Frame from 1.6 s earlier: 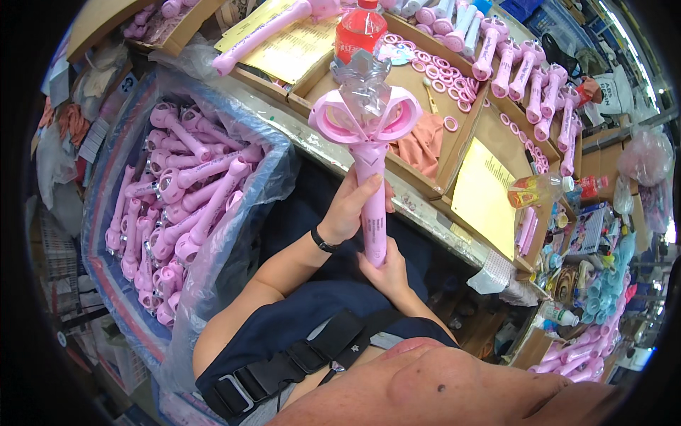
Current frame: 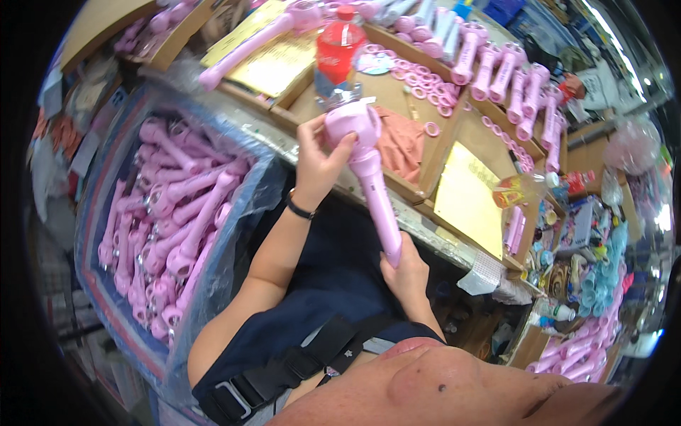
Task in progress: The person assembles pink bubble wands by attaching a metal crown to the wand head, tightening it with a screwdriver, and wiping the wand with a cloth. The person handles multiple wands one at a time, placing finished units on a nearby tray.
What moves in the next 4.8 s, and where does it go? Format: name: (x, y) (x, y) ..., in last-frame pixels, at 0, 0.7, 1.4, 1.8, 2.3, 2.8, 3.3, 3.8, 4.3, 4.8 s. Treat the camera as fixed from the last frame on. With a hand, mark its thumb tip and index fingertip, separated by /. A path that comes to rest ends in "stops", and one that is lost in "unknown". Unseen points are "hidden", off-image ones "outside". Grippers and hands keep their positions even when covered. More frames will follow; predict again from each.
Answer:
pink wand with silver crown: (368, 173) (537, 70) (520, 81) stops
pink wand with silver crown: hidden hidden hidden hidden hidden hidden hidden (195, 233) (198, 209) (254, 193)
left hand: (351, 139)/(327, 116) (366, 176)/(362, 149) (366, 180)/(364, 154) (407, 212)/(418, 194) (350, 238)/(355, 232) (339, 250)/(343, 244) (333, 256)/(336, 251) (175, 231)/(182, 233) (172, 222)/(190, 224) (264, 237)/(239, 197)
right hand: (383, 256)/(396, 234) (516, 88)/(529, 89) (509, 123)/(514, 119) (460, 202)/(482, 184) (466, 184)/(483, 164) (456, 199)/(474, 175) (510, 172)/(525, 170) (528, 171)/(549, 174) (401, 146)/(404, 139) (447, 116)/(443, 123)

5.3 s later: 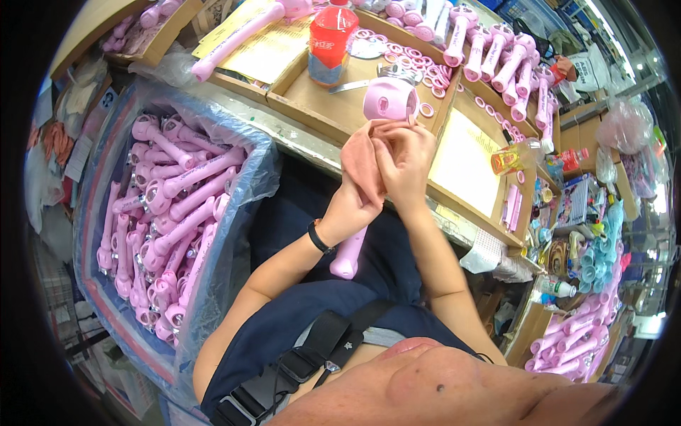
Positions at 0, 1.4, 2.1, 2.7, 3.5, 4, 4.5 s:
pink wand with silver crown: (371, 170) (291, 157) (289, 155) (281, 159) (350, 189) (356, 208) (362, 211)
salmon-colored cloth: (367, 160) (366, 235) (373, 258) (393, 243) (377, 185) (413, 212) (422, 217)
left hand: (382, 198)/(366, 156) (245, 138)/(281, 116) (231, 146)/(292, 121) (233, 119)/(277, 114) (365, 214)/(361, 191) (374, 231)/(365, 190) (376, 229)/(371, 198)
right hand: (381, 141)/(399, 126) (353, 237)/(361, 208) (364, 235)/(365, 216) (382, 218)/(371, 228) (407, 154)/(399, 143) (414, 173)/(389, 147) (425, 174)/(399, 150)

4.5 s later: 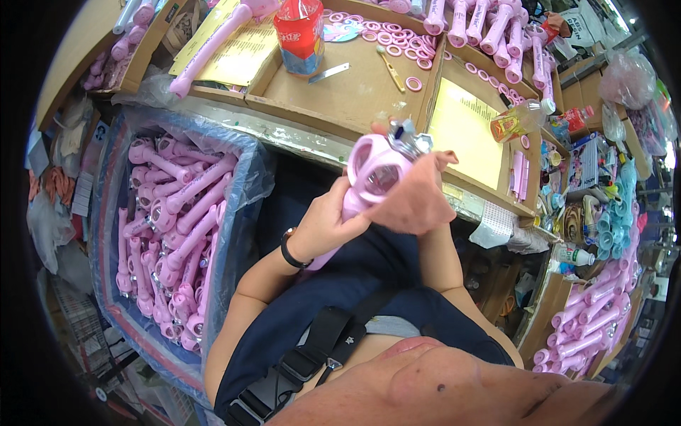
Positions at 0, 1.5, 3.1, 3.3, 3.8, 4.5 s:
pink wand with silver crown: (356, 199) (353, 192) (321, 158) (321, 161) (333, 172) (342, 156)
salmon-colored cloth: (417, 199) (405, 201) (381, 97) stops
left hand: (371, 217)/(363, 185) (356, 184)/(374, 173) (335, 170)/(329, 142) (323, 166)/(326, 139) (292, 131)/(267, 104) (275, 138)/(257, 116)
right hand: (414, 154)/(385, 131) (380, 162)/(414, 143) (333, 243)/(328, 215) (335, 244)/(330, 217) (380, 250)/(353, 236) (357, 234)/(358, 204)

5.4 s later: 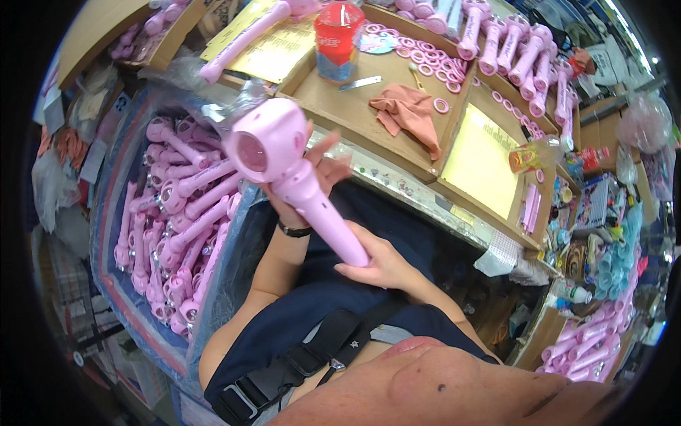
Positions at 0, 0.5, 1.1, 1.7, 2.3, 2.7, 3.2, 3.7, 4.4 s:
pink wand with silver crown: (302, 190) (283, 190) (310, 191) (333, 197) (338, 198) (339, 200) (336, 201) (336, 198) (349, 187)
small screwdriver: hidden hidden hidden (412, 206) (412, 193) (409, 198) (408, 191) (404, 206) (399, 210)
left hand: (246, 176)/(302, 126) (254, 161)/(290, 158) (291, 150)/(318, 149) (317, 150)/(347, 155) (334, 155)/(343, 136) (341, 166)/(335, 134) (352, 182)/(326, 137) (374, 188)/(332, 128) (377, 190)/(338, 132)
right hand: (344, 262)/(341, 223) (465, 179)/(472, 194) (523, 209)/(532, 215) (420, 218)/(428, 208) (422, 206)/(427, 196) (419, 206)/(422, 198) (421, 197)/(420, 194) (399, 212)/(406, 202) (400, 211)/(401, 207)

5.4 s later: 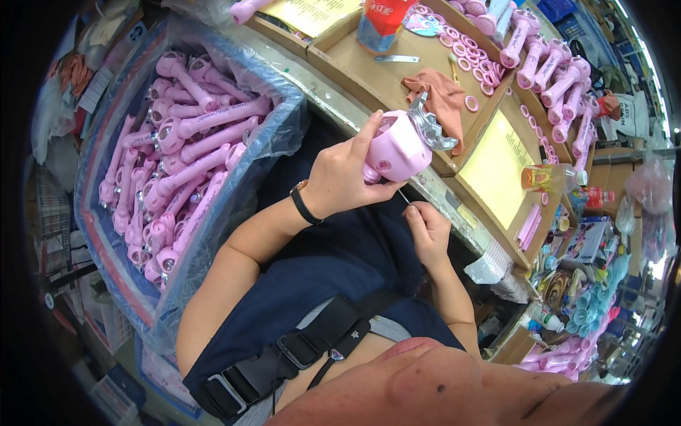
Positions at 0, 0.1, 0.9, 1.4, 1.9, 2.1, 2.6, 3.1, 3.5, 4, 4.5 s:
pink wand with silver crown: (372, 170) (374, 173) (345, 135) (372, 127) (364, 137) (356, 138) (352, 134) (358, 132) (354, 139) (358, 144) (334, 130)
small screwdriver: (409, 204) (408, 205) (406, 206) (378, 222) (377, 231) (380, 229) (413, 164) (416, 171) (417, 170) (415, 175) (357, 225)
left hand: (396, 181)/(380, 111) (396, 184)/(381, 113) (364, 133)/(347, 76) (387, 141)/(387, 109) (347, 116)/(382, 95) (308, 98)/(377, 89) (303, 100)/(369, 89) (331, 126)/(365, 97) (365, 160)/(351, 92) (378, 180)/(348, 94) (283, 86)/(354, 89)
right hand: (408, 208)/(407, 210) (411, 209)/(405, 218) (390, 219)/(394, 228) (357, 216)/(382, 215) (355, 225)/(380, 223) (369, 223)/(381, 218) (412, 172)/(421, 161) (419, 181)/(430, 169) (426, 177)/(425, 175) (428, 178)/(422, 180) (355, 229)/(367, 224)

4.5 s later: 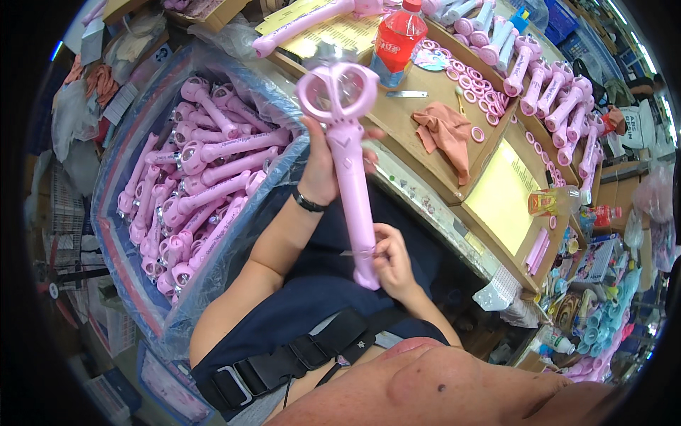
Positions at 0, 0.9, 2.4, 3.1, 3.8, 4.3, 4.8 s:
pink wand with silver crown: (348, 162) (367, 153) (376, 160) (335, 164) (318, 167) (329, 166) (328, 166)
small screwdriver: (369, 252) (393, 245) (403, 252) (506, 203) (495, 210) stops
left hand: (302, 120)/(366, 124) (340, 138)/(387, 128) (358, 117)/(337, 90) (286, 132)/(353, 121) (265, 136)/(329, 119) (274, 140)/(324, 115) (277, 149)/(325, 116)
right hand: (366, 254)/(378, 250) (353, 256)/(381, 242) (381, 250)/(403, 246) (500, 211)/(505, 212) (507, 164)/(522, 157) (513, 165)/(518, 156) (514, 167)/(518, 156)

